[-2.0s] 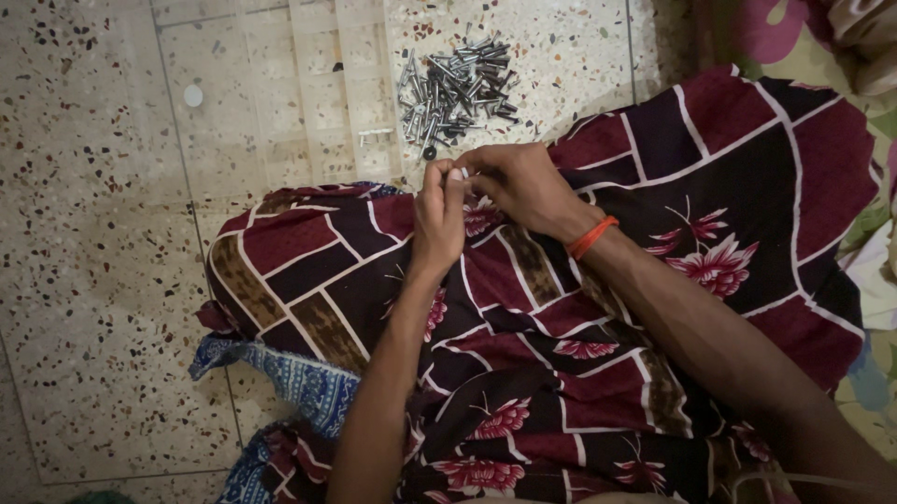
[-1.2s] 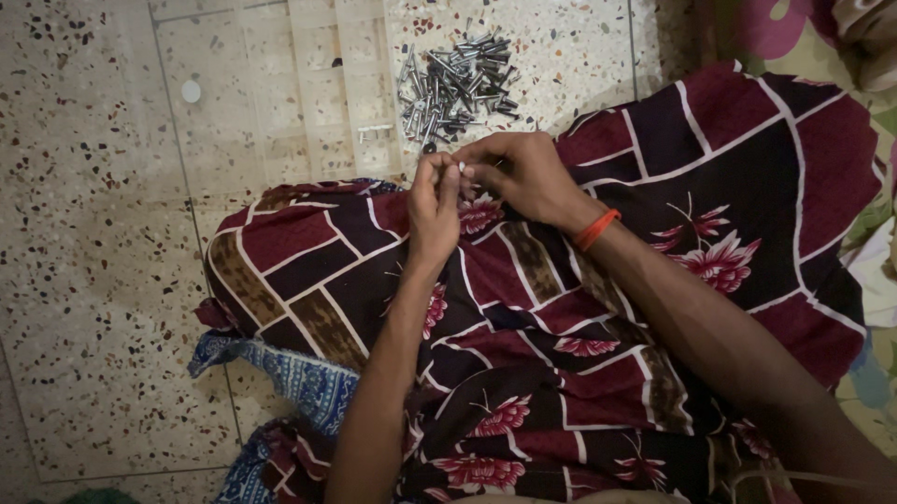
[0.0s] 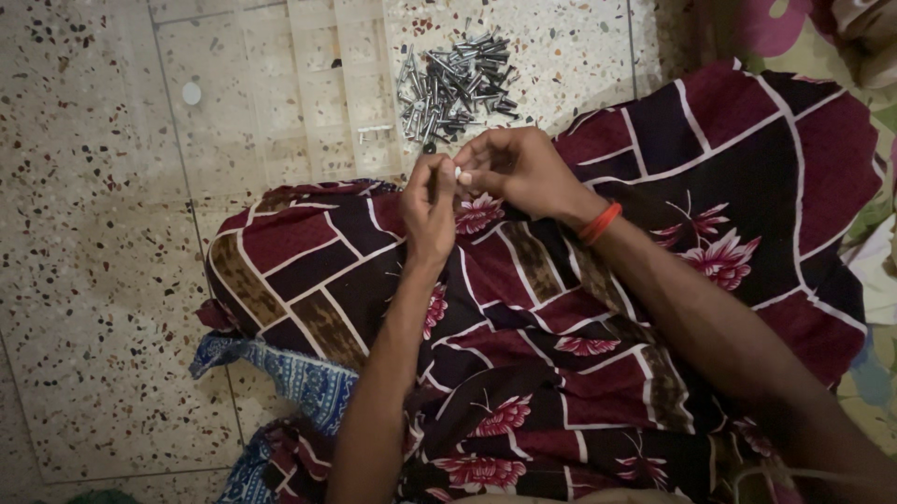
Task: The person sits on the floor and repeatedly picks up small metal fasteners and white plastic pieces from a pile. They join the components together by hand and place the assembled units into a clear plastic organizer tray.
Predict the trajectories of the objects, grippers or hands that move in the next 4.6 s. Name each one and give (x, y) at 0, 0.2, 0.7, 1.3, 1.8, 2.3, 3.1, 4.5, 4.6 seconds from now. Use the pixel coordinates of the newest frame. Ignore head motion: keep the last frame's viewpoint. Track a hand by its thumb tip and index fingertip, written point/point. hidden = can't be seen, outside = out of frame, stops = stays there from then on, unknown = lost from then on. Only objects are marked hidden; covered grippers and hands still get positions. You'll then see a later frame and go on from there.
small white plastic piece with thin metal pin: (458, 172) (457, 173) (461, 171) (461, 170) (465, 157) (461, 157) (462, 164) (463, 154) (463, 152)
left hand: (446, 161)/(459, 171) (445, 164)/(455, 175) (450, 164)/(458, 178) (446, 164)/(460, 179) (447, 166)/(445, 156) (442, 165)/(444, 154) (455, 167)/(459, 157) (456, 169)/(454, 154) (456, 167)/(452, 150)
right hand: (466, 178)/(458, 163) (467, 185)/(459, 165) (464, 182)/(455, 162) (466, 179)/(456, 159) (467, 170)/(461, 147) (471, 158)/(457, 148) (473, 161)/(465, 153) (474, 157)/(468, 156) (472, 154)/(467, 155)

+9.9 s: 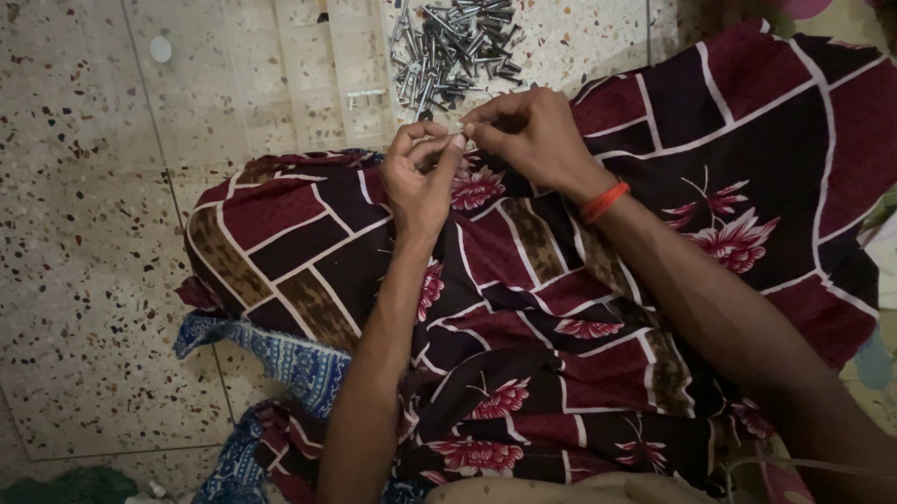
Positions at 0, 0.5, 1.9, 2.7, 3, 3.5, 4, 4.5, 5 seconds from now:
left hand: (458, 141)/(445, 129) (457, 147)/(444, 136) (453, 142)/(445, 127) (456, 140)/(447, 94) (471, 154)/(435, 89) (455, 140)/(459, 105) (453, 140)/(453, 114) stops
right hand: (478, 131)/(474, 122) (477, 139)/(472, 126) (466, 138)/(462, 124) (473, 129)/(467, 110) (474, 119)/(472, 101) (469, 123)/(468, 113) (467, 138)/(458, 123) stops

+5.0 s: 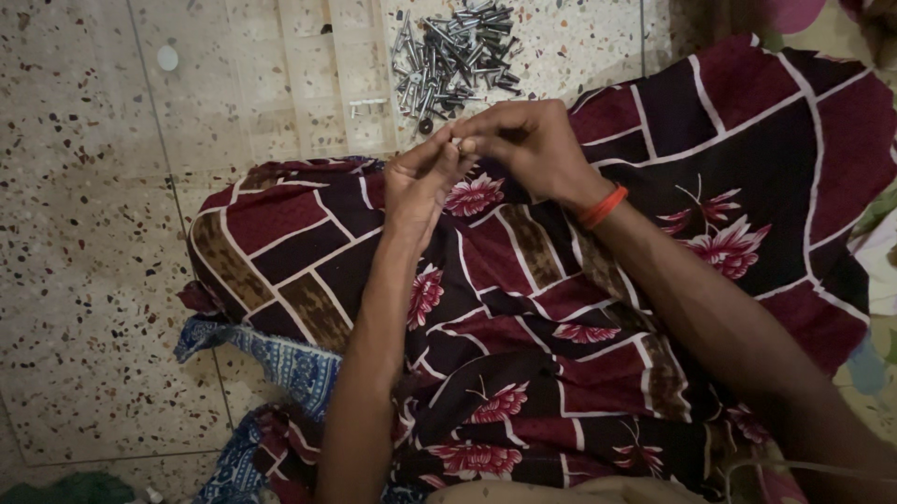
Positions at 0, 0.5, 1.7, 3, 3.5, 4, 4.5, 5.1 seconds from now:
left hand: (452, 149)/(455, 128) (454, 145)/(449, 124) (454, 145)/(456, 129) (455, 142)/(455, 126) (469, 147)/(464, 122) (474, 150)/(462, 131) (474, 147)/(462, 133) (468, 142)/(459, 144)
right hand: (471, 143)/(460, 131) (473, 137)/(460, 117) (471, 136)/(470, 125) (469, 140)/(461, 105) (474, 140)/(471, 100) (485, 140)/(481, 114) (484, 141)/(481, 119) (477, 148)/(475, 121)

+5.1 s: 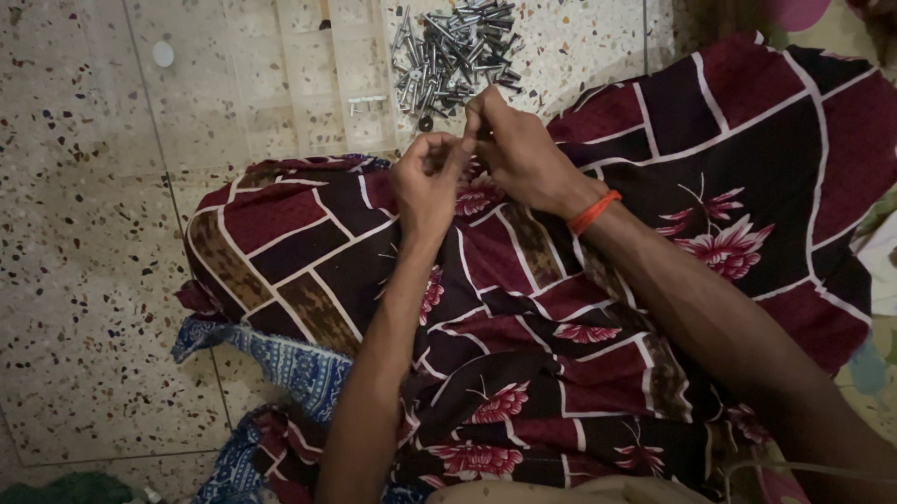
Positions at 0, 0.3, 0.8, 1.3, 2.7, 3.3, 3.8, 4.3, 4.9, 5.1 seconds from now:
left hand: (469, 142)/(460, 143) (466, 146)/(464, 124) (468, 144)/(463, 128) (457, 143)/(459, 129) (452, 139)/(454, 127) (450, 135)/(452, 127) (452, 139)/(453, 129) stops

